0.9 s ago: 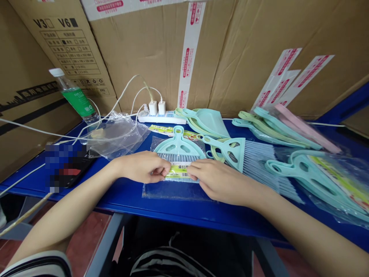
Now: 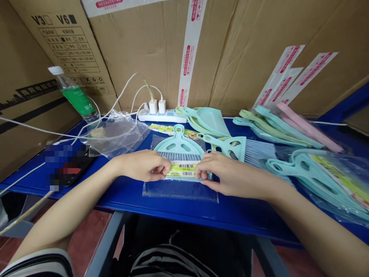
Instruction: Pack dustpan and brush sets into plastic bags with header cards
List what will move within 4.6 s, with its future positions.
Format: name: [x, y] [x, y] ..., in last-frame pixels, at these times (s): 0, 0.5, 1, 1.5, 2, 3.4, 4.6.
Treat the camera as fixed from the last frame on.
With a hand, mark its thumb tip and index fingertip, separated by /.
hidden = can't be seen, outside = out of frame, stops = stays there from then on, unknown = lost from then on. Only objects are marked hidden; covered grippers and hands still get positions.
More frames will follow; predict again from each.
left hand: [161, 178]/[160, 180] [160, 178]/[160, 181] [160, 203]/[163, 187] [158, 193]/[167, 186] [160, 179]/[160, 183] [143, 182]/[161, 186] [162, 168]/[160, 173]
right hand: [205, 179]/[203, 186] [198, 178]/[203, 187] [202, 199]/[209, 191] [211, 195]/[205, 190] [203, 183]/[210, 190] [196, 178]/[203, 182] [198, 169]/[187, 169]

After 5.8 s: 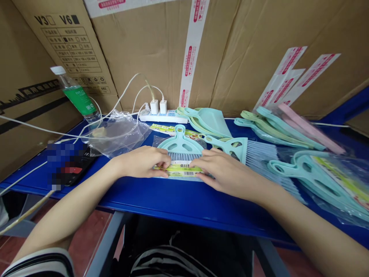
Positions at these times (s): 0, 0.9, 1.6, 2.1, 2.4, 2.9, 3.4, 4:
bagged teal dustpan and brush set with header card: [180, 155] [181, 156] [180, 155] [173, 151] [173, 149] [172, 150] [171, 150] [175, 150]
left hand: [167, 176]/[162, 173] [170, 179]/[184, 182] [162, 178]/[170, 180] [157, 168]/[154, 172] [157, 167]/[155, 171] [152, 166]/[148, 167] [152, 160]/[134, 158] [154, 156]/[149, 150]
right hand: [197, 172]/[193, 174] [188, 176]/[174, 168] [198, 178]/[185, 167] [205, 156]/[194, 152] [179, 187]/[170, 177] [192, 177]/[186, 181] [193, 175]/[188, 184] [193, 165]/[185, 162]

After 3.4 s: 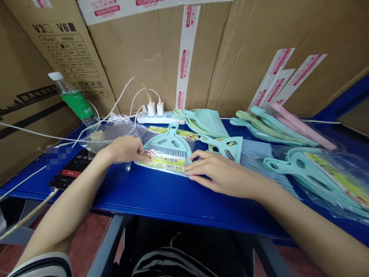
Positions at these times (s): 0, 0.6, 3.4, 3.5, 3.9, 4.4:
bagged teal dustpan and brush set with header card: [168, 151] [172, 151] [348, 179] [353, 174] stops
left hand: [150, 162]/[132, 160] [152, 157]/[147, 152] [179, 168]/[181, 173] [179, 166]/[179, 171] [172, 161]/[172, 166] [174, 163]/[174, 168]
right hand: [190, 175]/[186, 185] [190, 165]/[182, 163] [313, 147]/[300, 137] [285, 141]/[272, 131] [220, 143]/[230, 152] [228, 153]/[233, 160]

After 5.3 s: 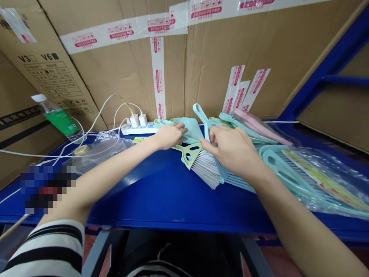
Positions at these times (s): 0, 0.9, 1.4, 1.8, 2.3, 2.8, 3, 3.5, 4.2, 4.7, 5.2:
teal dustpan: [187, 129] [186, 125] [153, 139] [146, 162] [150, 173] [156, 172] [156, 173] [157, 182] [162, 180] [154, 179] [154, 178]
teal hand brush: [218, 136] [201, 153] [207, 155] [209, 153] [208, 154] [205, 154] [203, 154] [204, 142] [178, 152] [196, 148] [205, 155]
left hand: [182, 139]/[183, 134] [182, 131]/[181, 132] [146, 151]/[143, 153] [139, 175]/[138, 181] [145, 194]/[140, 197] [141, 158]/[136, 164] [142, 158]/[137, 165] [144, 161]/[142, 167] [147, 158]/[145, 165] [137, 159]/[136, 162] [137, 161]/[137, 162]
right hand: [201, 139]/[208, 146] [184, 167]/[193, 163] [196, 167]/[198, 168] [206, 165]/[207, 164] [193, 162]/[205, 163] [186, 159]/[205, 162] [183, 157]/[206, 163] [183, 150]/[202, 156] [169, 168]/[181, 173] [185, 162]/[188, 162] [191, 163]/[197, 162]

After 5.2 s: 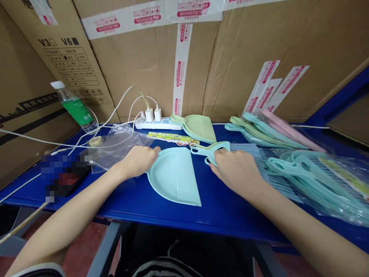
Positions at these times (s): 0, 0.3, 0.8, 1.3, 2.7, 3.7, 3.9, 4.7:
teal dustpan: [174, 175] [174, 175] [179, 178] [183, 183] [182, 192] stops
teal hand brush: [229, 155] [234, 156] [233, 154] [219, 142] [176, 186] stops
light green hand brush with gray bristles: [225, 166] [225, 166] [225, 166] [225, 166] [216, 163] [221, 148] [223, 141] [229, 139]
left hand: [155, 155]/[153, 157] [154, 155]/[152, 158] [160, 156]/[164, 156] [165, 163]/[169, 165] [164, 174]/[172, 162] [164, 173]/[170, 167] stops
right hand: [214, 162]/[219, 161] [221, 159]/[228, 164] [220, 154]/[233, 162] [199, 155]/[218, 163] [201, 154]/[201, 148] [205, 151]/[198, 133] [208, 141]/[206, 124] [199, 146]/[197, 134]

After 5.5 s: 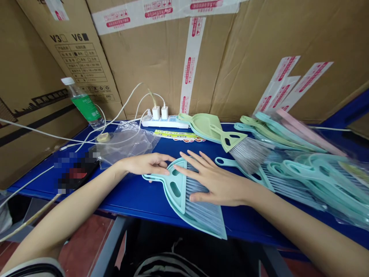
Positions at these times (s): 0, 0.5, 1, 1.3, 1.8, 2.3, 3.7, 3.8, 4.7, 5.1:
teal dustpan: [189, 194] [189, 194] [189, 195] [184, 189] [184, 189] [184, 190] [179, 188] stops
teal hand brush: [186, 188] [186, 188] [183, 186] [182, 184] [182, 184] [181, 184] [176, 183] stops
left hand: [173, 177]/[182, 168] [174, 178]/[183, 167] [173, 177]/[184, 165] [171, 174]/[181, 165] [169, 173]/[179, 162] [169, 173]/[179, 162] [165, 175]/[174, 167] [164, 175]/[173, 167] [162, 175]/[171, 168] [162, 175]/[171, 169]

